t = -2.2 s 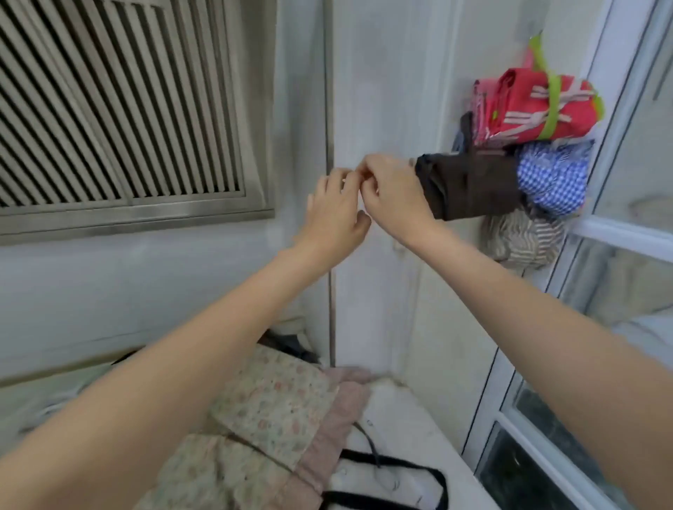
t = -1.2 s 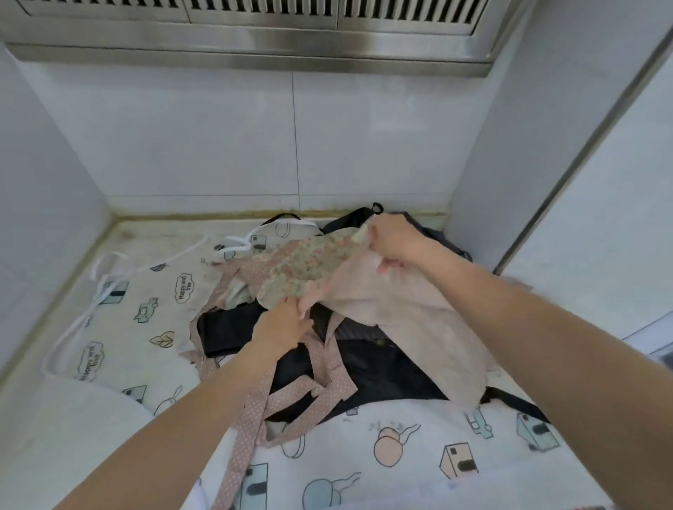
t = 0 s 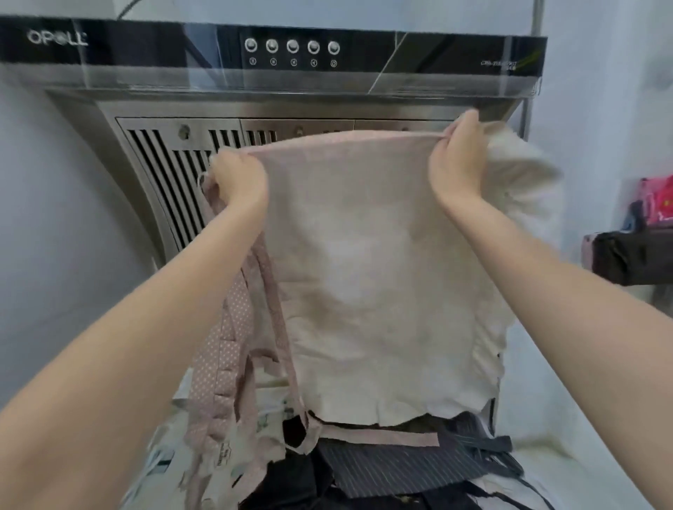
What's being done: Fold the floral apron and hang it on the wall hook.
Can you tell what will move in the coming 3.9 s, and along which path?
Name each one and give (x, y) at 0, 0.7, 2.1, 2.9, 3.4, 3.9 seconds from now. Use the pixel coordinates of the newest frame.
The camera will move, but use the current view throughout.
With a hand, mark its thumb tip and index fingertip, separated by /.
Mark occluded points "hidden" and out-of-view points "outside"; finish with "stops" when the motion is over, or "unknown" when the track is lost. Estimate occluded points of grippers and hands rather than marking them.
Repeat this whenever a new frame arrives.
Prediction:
floral apron with pink dotted trim: (363, 279) (373, 349) (364, 475) (367, 450) (360, 471) (358, 471)
left hand: (230, 157)/(235, 159) (274, 243)/(272, 247) outside (292, 431)/(297, 438) (283, 442)/(278, 459) (303, 500)/outside
right hand: (460, 142)/(445, 133) (409, 243)/(409, 247) outside outside outside (387, 472)/(384, 478)

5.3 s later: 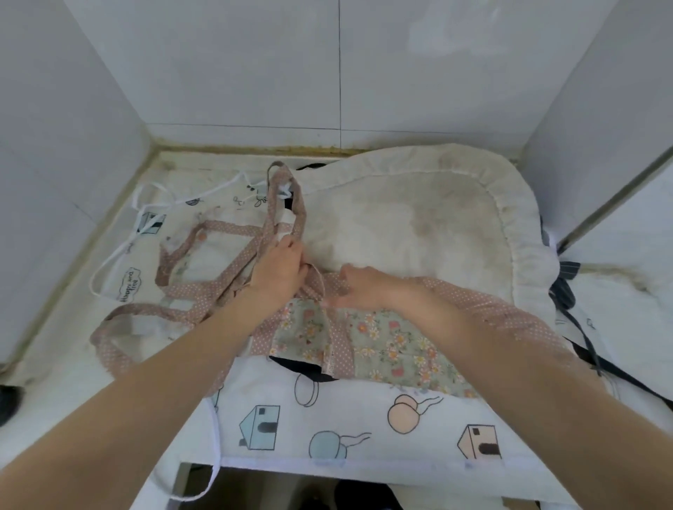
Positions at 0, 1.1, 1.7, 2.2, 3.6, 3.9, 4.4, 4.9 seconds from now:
floral apron with pink dotted trim: (384, 273) (385, 285) (381, 288) (382, 289) (368, 322) (364, 292) (349, 297) (372, 317)
left hand: (305, 259)/(299, 252) (300, 262)/(303, 271) (303, 263)/(291, 242) (325, 335)/(329, 293) (309, 315)/(313, 314) (321, 235)/(325, 234) (315, 255)/(324, 245) (327, 210)/(333, 208)
right hand: (322, 303)/(338, 286) (466, 233)/(472, 249) (479, 285)/(486, 294) (423, 320)/(414, 288) (429, 344)/(435, 356) (401, 208)/(402, 217) (393, 165)/(392, 168) (423, 251)/(421, 256)

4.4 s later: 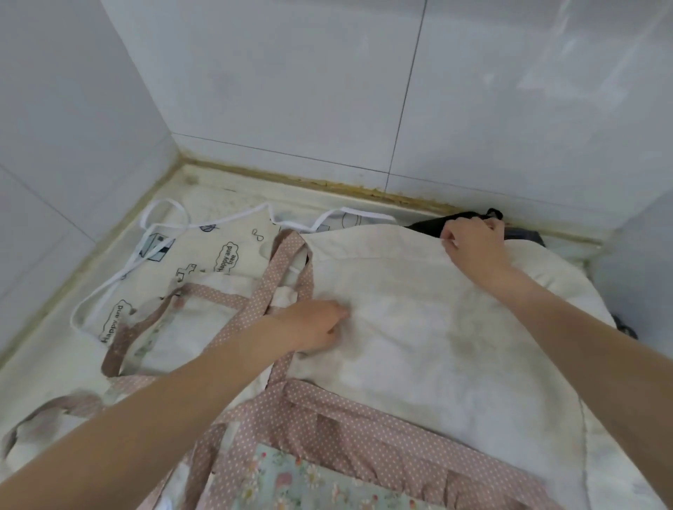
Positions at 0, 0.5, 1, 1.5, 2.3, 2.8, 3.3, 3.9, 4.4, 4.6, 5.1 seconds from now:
floral apron with pink dotted trim: (368, 389) (396, 452) (372, 456) (392, 439) (353, 398) (318, 485) (363, 468) (373, 430) (387, 433) (387, 433) (381, 425)
left hand: (335, 326)/(348, 311) (360, 289)/(368, 284) (314, 334)/(328, 331) (315, 299)/(317, 295) (225, 342)/(238, 318) (305, 354)/(319, 335) (321, 386)/(315, 382) (309, 374)/(328, 347) (308, 390)/(309, 368) (316, 381)/(316, 366) (315, 377)/(319, 363)
right hand: (450, 232)/(448, 234) (480, 376)/(479, 391) (444, 406)/(454, 431) (511, 335)/(493, 333) (372, 397)/(375, 341) (255, 356)/(251, 355) (472, 336)/(466, 367) (545, 415)/(542, 424) (589, 445)/(591, 463) (573, 484)/(576, 481) (586, 460)/(597, 443)

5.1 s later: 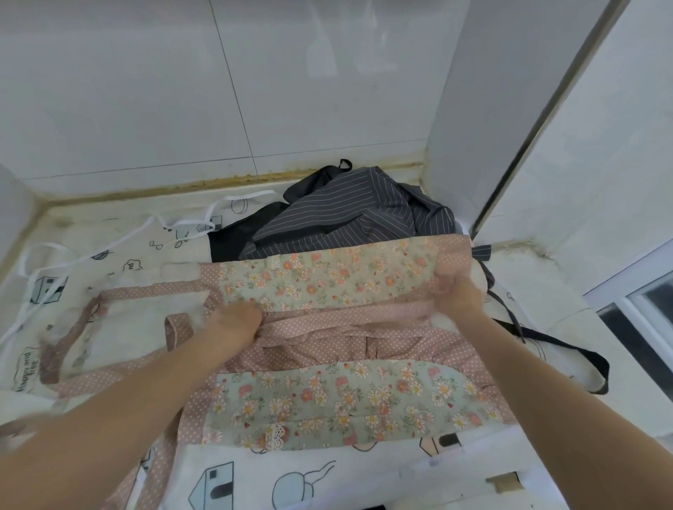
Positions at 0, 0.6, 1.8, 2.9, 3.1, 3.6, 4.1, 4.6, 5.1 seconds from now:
floral apron with pink dotted trim: (310, 342) (306, 346) (286, 395) (313, 406) (312, 403) (326, 395) (308, 388) (324, 381) (301, 403)
left hand: (246, 333)/(247, 323) (254, 331)/(261, 298) (224, 360)/(213, 356) (306, 414)/(265, 414) (305, 421)/(317, 345) (295, 444)/(322, 347) (404, 432)/(415, 343) (485, 446)/(471, 418) (252, 364)/(255, 341)
right hand: (441, 294)/(447, 283) (361, 326)/(364, 281) (439, 344)/(428, 345) (400, 396)/(402, 392) (369, 422)/(349, 338) (473, 431)/(472, 337) (475, 427)/(450, 336) (528, 401)/(512, 367) (303, 364)/(305, 341)

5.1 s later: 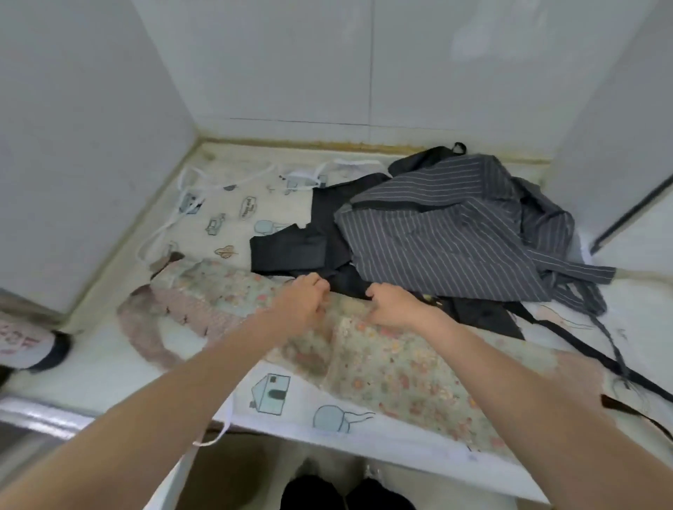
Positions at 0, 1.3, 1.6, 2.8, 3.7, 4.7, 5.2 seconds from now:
floral apron with pink dotted trim: (352, 352) (355, 340) (339, 339) (346, 319) (325, 305) (344, 305) (333, 304)
left hand: (320, 304)/(326, 287) (172, 266)/(179, 257) (185, 292)/(187, 285) (130, 248)/(127, 250) (170, 243)/(164, 246) (116, 244)/(113, 223) (162, 255)/(175, 229)
right hand: (364, 318)/(370, 301) (310, 332)/(308, 289) (286, 307)/(283, 292) (216, 327)/(199, 305) (225, 314)/(187, 284) (241, 314)/(191, 293) (223, 323)/(201, 310)

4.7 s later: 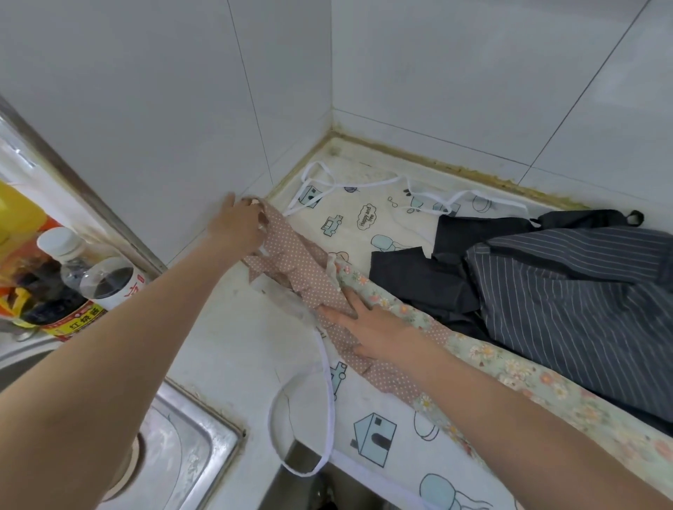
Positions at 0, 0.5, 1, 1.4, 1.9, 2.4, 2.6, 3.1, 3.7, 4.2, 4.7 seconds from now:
floral apron with pink dotted trim: (484, 373) (472, 368) (465, 397) (432, 289) (428, 303) (402, 315) (400, 325) (402, 338) (397, 312) (399, 309) (393, 293)
left hand: (256, 228)/(255, 205) (301, 254)/(317, 231) (316, 296)/(320, 288) (305, 146)/(304, 130) (402, 290)/(382, 282) (372, 333)/(384, 293) (344, 433)/(365, 399) (363, 465)/(371, 440) (366, 386)/(348, 406) (436, 442)/(430, 375) (376, 399)/(380, 359)
right hand: (357, 338)/(316, 301) (337, 342)/(315, 319) (398, 336)/(410, 316) (394, 178)/(404, 169) (471, 331)/(481, 300) (440, 387)/(443, 347) (456, 417)/(447, 366) (467, 469)/(438, 432) (452, 366)/(469, 398) (455, 392)/(463, 354) (444, 396)/(429, 360)

